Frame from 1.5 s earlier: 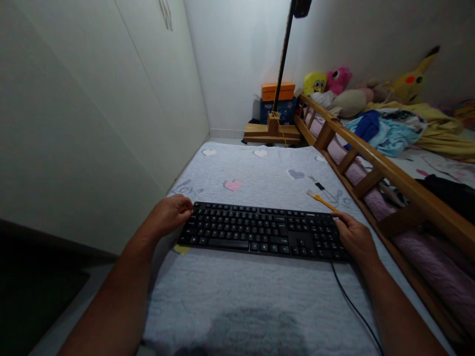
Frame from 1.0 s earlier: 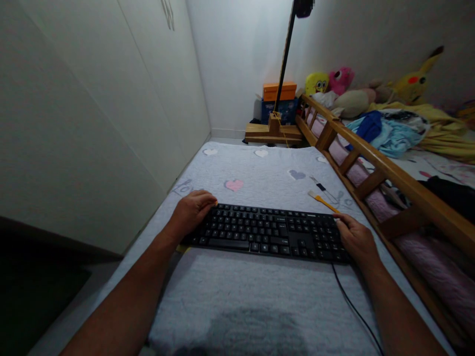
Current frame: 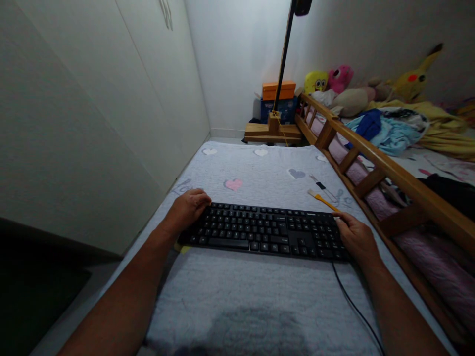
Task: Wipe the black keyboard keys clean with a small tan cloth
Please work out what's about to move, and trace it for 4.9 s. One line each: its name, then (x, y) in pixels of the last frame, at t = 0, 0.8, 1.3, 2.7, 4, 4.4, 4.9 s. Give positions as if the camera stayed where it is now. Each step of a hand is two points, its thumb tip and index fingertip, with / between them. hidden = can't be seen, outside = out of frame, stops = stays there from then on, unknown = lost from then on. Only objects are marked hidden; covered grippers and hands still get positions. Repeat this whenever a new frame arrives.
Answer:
small tan cloth: (209, 204) (199, 205) (194, 205) (204, 208) (201, 207) (210, 211) (200, 212)
left hand: (207, 203)/(210, 207) (199, 204)/(200, 207) (192, 205)/(195, 207) (202, 209)/(205, 211) (200, 209)/(201, 211) (208, 214)/(211, 216) (197, 214)/(200, 216)

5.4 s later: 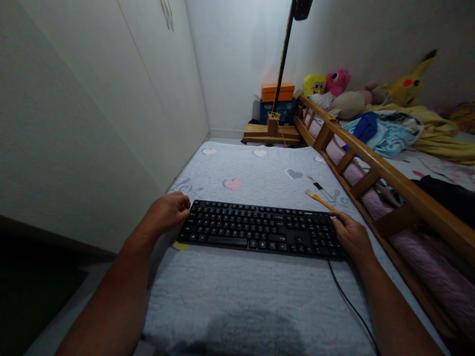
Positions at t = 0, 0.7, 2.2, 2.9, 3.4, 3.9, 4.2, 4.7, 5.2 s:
small tan cloth: (188, 210) (236, 213) (208, 210) (196, 210) (188, 211) (197, 210) (222, 232) (244, 271) (258, 265)
left hand: (185, 211)/(187, 213) (235, 214)/(238, 216) (205, 210)/(209, 213) (193, 211)/(195, 214) (186, 213)/(189, 215) (197, 211)/(196, 211) (232, 232)/(227, 232) (258, 250)/(251, 247) (268, 267)/(265, 249)
right hand: (334, 219)/(327, 215) (333, 219)/(327, 216) (334, 219)/(327, 215) (334, 219)/(327, 216) (334, 219)/(327, 216) (337, 219)/(331, 214) (346, 214)/(340, 211) (263, 259)/(253, 244) (268, 247)/(264, 244)

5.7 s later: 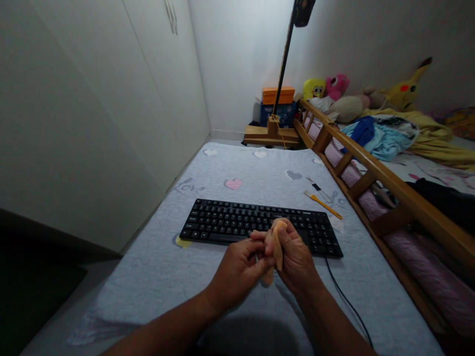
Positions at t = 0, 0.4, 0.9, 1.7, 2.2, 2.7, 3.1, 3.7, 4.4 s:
small tan cloth: (277, 247) (283, 244) (284, 220) (252, 224) (261, 227) (271, 227) (251, 229) (267, 227) (226, 225)
left hand: (276, 260)/(275, 260) (274, 277)/(267, 286) (195, 188)/(193, 191) (199, 194)/(197, 197) (200, 195)/(199, 198) (202, 197)/(201, 197) stops
right hand: (281, 226)/(275, 231) (286, 220)/(283, 223) (280, 220)/(280, 226) (253, 223)/(253, 225) (262, 225)/(264, 231) (272, 225)/(272, 231) (253, 228)/(253, 233) (268, 224)/(269, 231) (226, 223)/(228, 227)

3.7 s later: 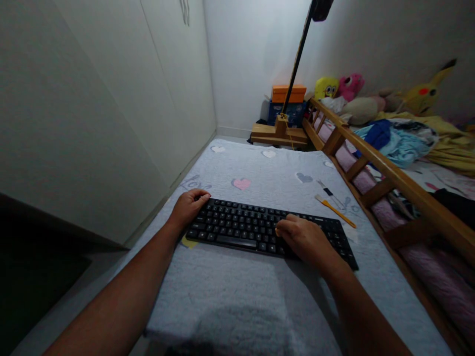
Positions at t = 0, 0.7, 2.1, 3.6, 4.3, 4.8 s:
small tan cloth: (278, 232) (234, 227) (224, 231) (262, 237) (263, 238) (274, 241)
right hand: (279, 230)/(279, 236) (235, 225)/(236, 229) (225, 229)/(227, 232) (264, 234)/(265, 241) (265, 237)/(266, 244) (277, 240)/(277, 247)

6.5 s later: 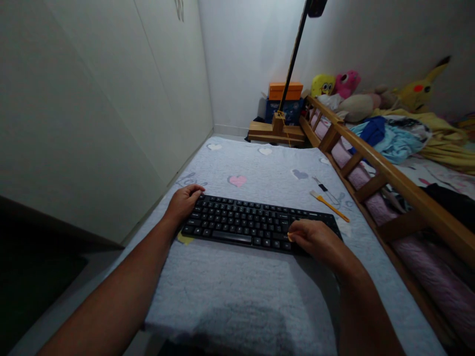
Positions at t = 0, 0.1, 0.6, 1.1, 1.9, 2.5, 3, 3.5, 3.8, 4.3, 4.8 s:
small tan cloth: (290, 236) (286, 231) (280, 232) (292, 234) (283, 224) (286, 227) (294, 229) (294, 238) (286, 241) (274, 234) (279, 226)
left hand: (202, 192)/(204, 193) (202, 192)/(204, 192) (201, 192)/(204, 192) (201, 192)/(205, 192) (202, 192)/(205, 192) (200, 192)/(203, 191) (206, 193)/(209, 192) (285, 271)/(280, 263) (277, 256)/(276, 261) (275, 261)/(282, 254) (267, 256)/(284, 254)
right hand: (292, 234)/(290, 240) (288, 229)/(285, 232) (282, 231)/(279, 236) (293, 231)/(290, 235) (285, 223)/(281, 226) (288, 225)/(284, 228) (289, 229)/(288, 232) (298, 212)/(298, 214) (286, 219)/(284, 222) (275, 220)/(273, 225) (283, 218)/(281, 220)

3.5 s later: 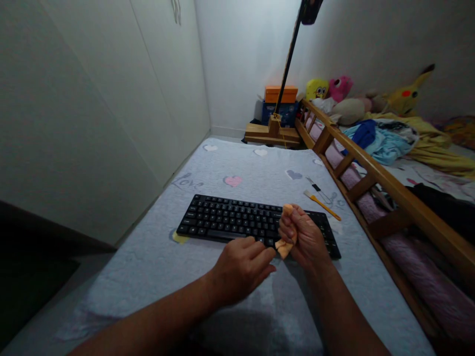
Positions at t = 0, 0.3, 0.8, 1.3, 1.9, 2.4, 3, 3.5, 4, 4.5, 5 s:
small tan cloth: (286, 234) (278, 237) (267, 231) (272, 224) (254, 230) (243, 239) (265, 242) (245, 234) (262, 237) (279, 239) (262, 240)
left hand: (277, 266)/(272, 259) (270, 252)/(269, 258) (267, 257)/(274, 250) (260, 253)/(277, 251) (214, 203)/(218, 198) (194, 196)/(198, 194) stops
right hand: (289, 209)/(289, 212) (278, 216)/(277, 220) (268, 218)/(266, 223) (275, 215)/(273, 218) (256, 229)/(252, 233) (245, 239)/(244, 245) (267, 241)/(267, 249) (246, 233)/(246, 237) (265, 236)/(264, 243) (283, 238)/(281, 245) (265, 239)/(263, 246)

